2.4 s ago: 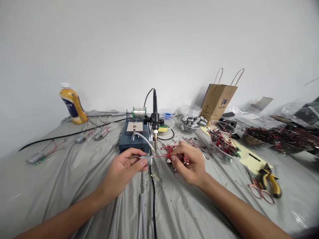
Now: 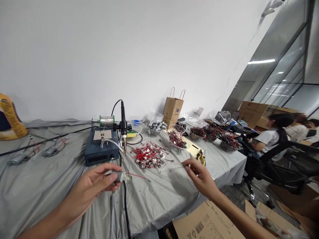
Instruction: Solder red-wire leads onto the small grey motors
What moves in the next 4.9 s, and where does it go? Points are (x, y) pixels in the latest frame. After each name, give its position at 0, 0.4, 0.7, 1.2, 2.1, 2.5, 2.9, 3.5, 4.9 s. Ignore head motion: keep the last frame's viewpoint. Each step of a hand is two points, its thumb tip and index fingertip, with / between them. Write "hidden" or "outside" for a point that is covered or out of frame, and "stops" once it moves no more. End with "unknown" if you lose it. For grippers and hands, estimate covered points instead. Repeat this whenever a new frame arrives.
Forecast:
red and black wire lead with small circuit board: (170, 169) (166, 174) (165, 174) (166, 165) (168, 151) (170, 151) (165, 151) (156, 150) (163, 144)
right hand: (183, 170)/(179, 170) (176, 168)/(173, 166) (171, 163)/(171, 165) (173, 151)/(173, 152) (177, 143)/(178, 145) (174, 142)/(176, 145) (169, 147)/(170, 148) (157, 146)/(157, 149) (165, 141)/(167, 142)

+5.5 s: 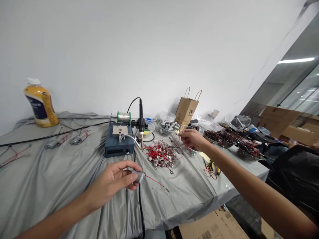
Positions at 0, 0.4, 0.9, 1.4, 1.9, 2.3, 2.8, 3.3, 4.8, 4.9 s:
small grey motor with red lead: (139, 177) (139, 178) (139, 177) (139, 178) (139, 177) (139, 178) (140, 178) (140, 194) (140, 205) (138, 206)
red and black wire lead with small circuit board: (177, 142) (176, 144) (180, 136) (180, 148) (175, 162) (176, 145) (176, 144) (174, 155) (168, 174) (163, 164)
left hand: (139, 173)/(141, 171) (139, 174)/(141, 171) (139, 174)/(141, 171) (139, 174)/(141, 172) (139, 174)/(140, 172) (139, 175)/(141, 172) (139, 176)/(141, 173) (140, 188)/(143, 187) (142, 199)/(144, 199) (138, 200)/(144, 201)
right hand: (179, 138)/(180, 139) (178, 137)/(181, 138) (181, 127)/(183, 130) (180, 134)/(175, 142) (172, 155)/(171, 154) (176, 141)/(177, 141) (177, 139)/(178, 137) (178, 147)/(180, 147) (179, 156)/(176, 158) (172, 147)/(170, 147)

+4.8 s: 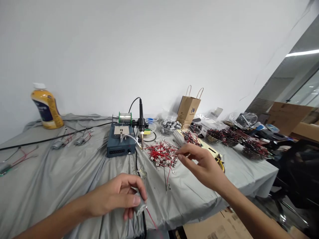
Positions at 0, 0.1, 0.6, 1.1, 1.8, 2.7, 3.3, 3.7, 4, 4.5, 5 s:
small grey motor with red lead: (140, 205) (138, 206) (135, 175) (129, 182) (126, 167) (127, 159) (133, 156) (137, 154) stops
red and black wire lead with small circuit board: (168, 174) (164, 163) (157, 137) (160, 142) (157, 139) (156, 139) (155, 145) (150, 151) stops
left hand: (142, 200)/(145, 199) (138, 200)/(144, 201) (136, 181)/(141, 173) (132, 184)/(132, 178) (128, 166)/(127, 164) (132, 159)/(129, 156) (134, 158)/(132, 152) (138, 157)/(134, 151) stops
right hand: (180, 156)/(177, 158) (172, 147)/(171, 147) (163, 133)/(162, 132) (165, 133)/(163, 133) (160, 137)/(158, 138) (160, 138)/(158, 136) (157, 142)/(157, 144) (155, 149)/(153, 150) (153, 151)/(151, 151) stops

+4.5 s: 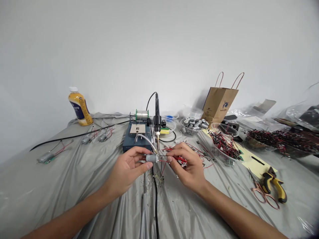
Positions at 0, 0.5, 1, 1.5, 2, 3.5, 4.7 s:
small grey motor with red lead: (152, 158) (152, 158) (152, 158) (152, 159) (152, 159) (152, 160) (136, 202)
red and black wire lead with small circuit board: (164, 159) (164, 159) (164, 160) (164, 160) (164, 161) (163, 161) (161, 222)
left hand: (153, 162)/(149, 154) (153, 162)/(149, 153) (152, 162)/(149, 154) (153, 161)/(150, 153) (153, 162)/(150, 154) (152, 162)/(150, 155) (135, 210)/(134, 190)
right hand: (169, 158)/(166, 156) (169, 158)/(166, 157) (169, 158)/(166, 157) (169, 158)/(166, 158) (168, 159)/(166, 158) (168, 159)/(165, 159) outside/(148, 237)

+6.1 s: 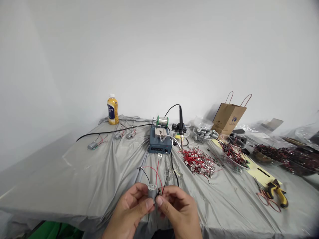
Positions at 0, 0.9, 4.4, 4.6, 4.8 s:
small grey motor with red lead: (152, 191) (155, 190) (130, 131) (130, 131) hidden
red and black wire lead with small circuit board: (160, 189) (160, 187) (135, 128) (135, 128) hidden
clear plastic bowl of grey motors: (204, 134) (204, 134) (207, 127) (211, 122) (221, 110)
left hand: (153, 196)/(150, 191) (153, 193)/(153, 187) (136, 141)/(136, 144) (135, 140)/(135, 143) (131, 134)/(131, 136)
right hand: (157, 197)/(156, 195) (161, 193)/(157, 190) (205, 126)/(207, 126) (208, 127)/(213, 123) (219, 120)/(223, 113)

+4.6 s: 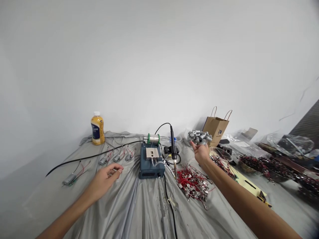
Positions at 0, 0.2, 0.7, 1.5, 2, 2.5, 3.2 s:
clear plastic bowl of grey motors: (199, 138) (208, 129) (174, 135) (102, 204) (107, 198) (109, 195) (107, 197)
left hand: (122, 169)/(123, 170) (118, 163)/(118, 163) (91, 162)/(106, 149) (90, 185)/(94, 173) (119, 161)/(124, 162) (116, 177)/(123, 173) (122, 160)/(124, 162)
right hand: (197, 143)/(201, 138) (207, 139)/(210, 131) (188, 155)/(181, 138) (117, 204)/(120, 201) (135, 191)/(126, 170) (129, 184)/(126, 180) (134, 192)/(130, 185)

